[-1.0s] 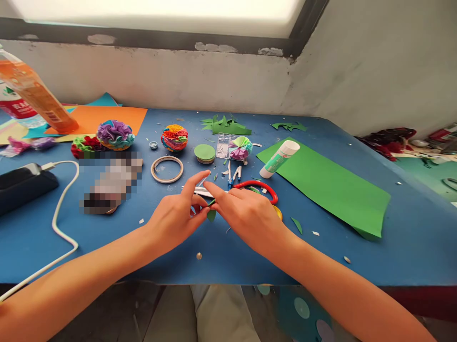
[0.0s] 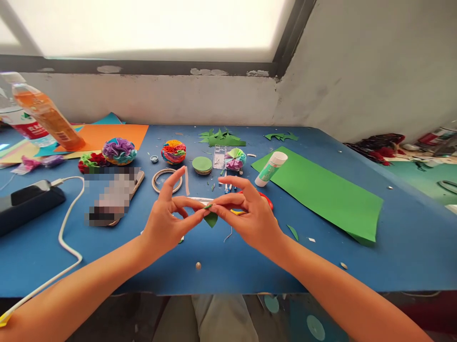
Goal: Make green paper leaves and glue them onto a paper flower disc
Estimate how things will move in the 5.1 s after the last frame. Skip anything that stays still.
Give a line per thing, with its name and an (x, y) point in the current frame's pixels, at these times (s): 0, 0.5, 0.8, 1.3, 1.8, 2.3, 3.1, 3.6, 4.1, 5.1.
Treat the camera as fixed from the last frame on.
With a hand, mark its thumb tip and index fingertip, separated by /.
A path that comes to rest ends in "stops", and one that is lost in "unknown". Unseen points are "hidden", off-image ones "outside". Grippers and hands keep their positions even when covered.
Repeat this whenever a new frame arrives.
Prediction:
folded green paper leaf: (211, 217) (204, 204) (203, 204) (193, 193) (198, 198) (198, 200) (199, 203) (199, 201) (200, 208) (214, 210)
scissors with red and yellow handles: (234, 207) (234, 207) (232, 207) (259, 202) (241, 228) (235, 225) (237, 228) (244, 214) (235, 215) (235, 215)
strip of double-sided tape: (186, 181) (180, 175) (176, 172) (160, 164) (169, 169) (170, 170) (172, 172) (173, 171) (177, 172) (196, 183)
left hand: (208, 210)/(185, 170) (201, 197)/(180, 164) (198, 196)/(175, 161) (187, 186)/(159, 152) (191, 190)/(166, 157) (191, 190)/(169, 159) (193, 194)/(173, 161) (193, 192)/(173, 159) (199, 198)/(180, 164) (203, 205)/(198, 171)
right hand: (213, 208)/(216, 182) (311, 148)/(311, 149) (244, 218)/(239, 203) (257, 222)/(261, 195) (266, 245)/(238, 216) (258, 247)/(230, 216) (240, 245)/(233, 231) (250, 224)/(250, 209) (204, 198)/(198, 192) (215, 196)/(210, 193)

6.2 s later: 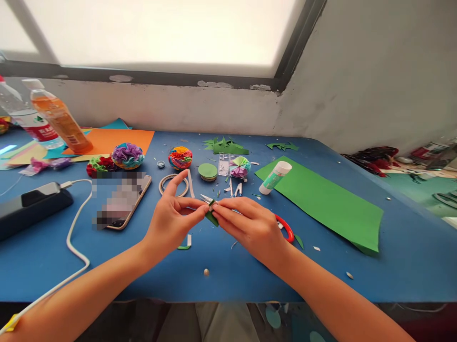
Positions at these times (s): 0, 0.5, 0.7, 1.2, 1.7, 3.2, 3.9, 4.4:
left hand: (212, 206)/(187, 172) (211, 205)/(192, 178) (212, 205)/(192, 178) (212, 205)/(192, 177) (213, 206)/(192, 178) (209, 202)/(193, 180) (211, 202)/(191, 173) (206, 201)/(189, 173)
right hand: (219, 213)/(212, 209) (218, 215)/(215, 214) (220, 216)/(215, 214) (220, 214)/(215, 215) (220, 213)/(215, 215) (213, 213)/(212, 211) (235, 187)/(237, 195) (215, 207)/(212, 212)

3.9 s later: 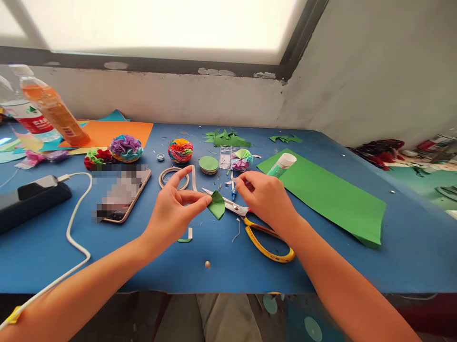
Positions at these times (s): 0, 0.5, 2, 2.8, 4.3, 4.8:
folded green paper leaf: (216, 205) (213, 203) (217, 223) (220, 209) (215, 206) (209, 196)
strip of double-sided tape: (193, 179) (190, 174) (200, 187) (196, 184) (200, 174) (191, 169)
left hand: (213, 195)/(192, 165) (207, 194)/(190, 165) (219, 214)/(205, 179) (217, 207)/(202, 178) (215, 201)/(200, 165) (209, 192)/(193, 160)
right hand: (238, 180)/(239, 188) (217, 200)/(214, 205) (227, 212)/(221, 223) (224, 202)/(221, 208) (224, 196)/(216, 195) (219, 206)/(216, 186)

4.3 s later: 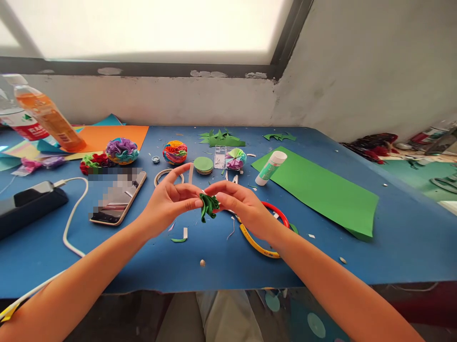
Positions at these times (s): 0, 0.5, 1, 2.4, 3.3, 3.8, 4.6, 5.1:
folded green paper leaf: (208, 205) (203, 196) (201, 196) (232, 241) stops
scissors with red and yellow handles: (243, 212) (243, 212) (243, 212) (243, 212) (243, 212) (254, 195) (252, 216) (250, 216)
strip of double-sided tape: (191, 174) (183, 169) (184, 172) (204, 193) (204, 188) (193, 181) (191, 182) (193, 187)
left hand: (205, 199)/(192, 165) (200, 191)/(185, 160) (200, 188)/(185, 162) (203, 199)/(208, 194) (202, 194)/(192, 164) (191, 187)/(167, 144) (188, 186)/(172, 172) (193, 191)/(177, 179)
right hand: (214, 194)/(206, 193) (210, 204)/(207, 185) (212, 201)/(204, 206) (208, 193)/(207, 188) (256, 219)/(255, 214) (261, 213)/(264, 201) (253, 234)/(252, 220) (249, 234)/(251, 221)

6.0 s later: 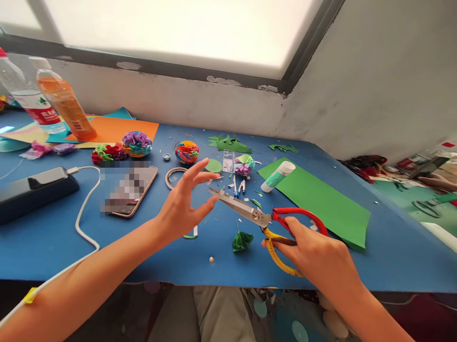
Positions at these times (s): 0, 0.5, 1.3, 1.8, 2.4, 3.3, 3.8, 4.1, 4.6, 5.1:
folded green paper leaf: (242, 241) (242, 241) (242, 241) (242, 241) (242, 241) (223, 191) (226, 202) (230, 205) (226, 210) (227, 216)
scissors with red and yellow handles: (267, 223) (263, 230) (261, 207) (271, 202) stops
strip of double-sided tape: (218, 185) (222, 184) (209, 168) (226, 186) (226, 187) (205, 175) (211, 177) (218, 185) (221, 186) (226, 194)
left hand: (214, 198)/(209, 160) (215, 204)/(214, 153) (218, 196)/(192, 143) (226, 218)/(211, 166) (226, 220)/(216, 172) (218, 206)/(197, 164) (218, 201)/(202, 163) (219, 207)/(211, 167) (221, 209)/(214, 170) (221, 211)/(219, 175)
right hand: (273, 231)/(283, 225) (270, 237)/(281, 230) (270, 217)/(272, 210) (234, 216)/(232, 212) (248, 233)/(246, 213) (229, 192)/(237, 175) (230, 202)/(238, 184) (243, 194)/(242, 185) (232, 203)/(235, 190) (229, 204)/(231, 195)

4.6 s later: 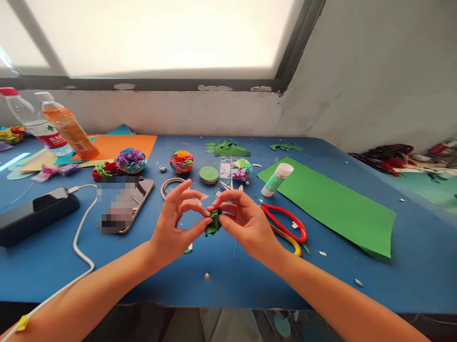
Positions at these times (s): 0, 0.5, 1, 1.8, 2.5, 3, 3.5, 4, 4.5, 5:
strip of double-sided tape: (204, 198) (210, 205) (209, 206) (206, 200) (207, 201) (207, 205) (204, 207) (198, 200) (200, 206) (200, 209)
left hand: (208, 221)/(192, 182) (210, 223)/(199, 186) (209, 224)/(199, 189) (208, 216)/(196, 181) (207, 214)/(198, 183) (208, 217)/(199, 185) (206, 221)/(201, 184) (207, 211)/(192, 179) (209, 215)/(195, 190) (209, 217)/(197, 192)
right hand: (218, 215)/(220, 200) (215, 215)/(218, 206) (214, 213)/(223, 203) (218, 212)/(219, 215) (219, 215)/(218, 220) (218, 215)/(217, 219) (217, 216)/(218, 213) (216, 216)/(212, 215) (216, 213)/(213, 217) (217, 213)/(215, 219)

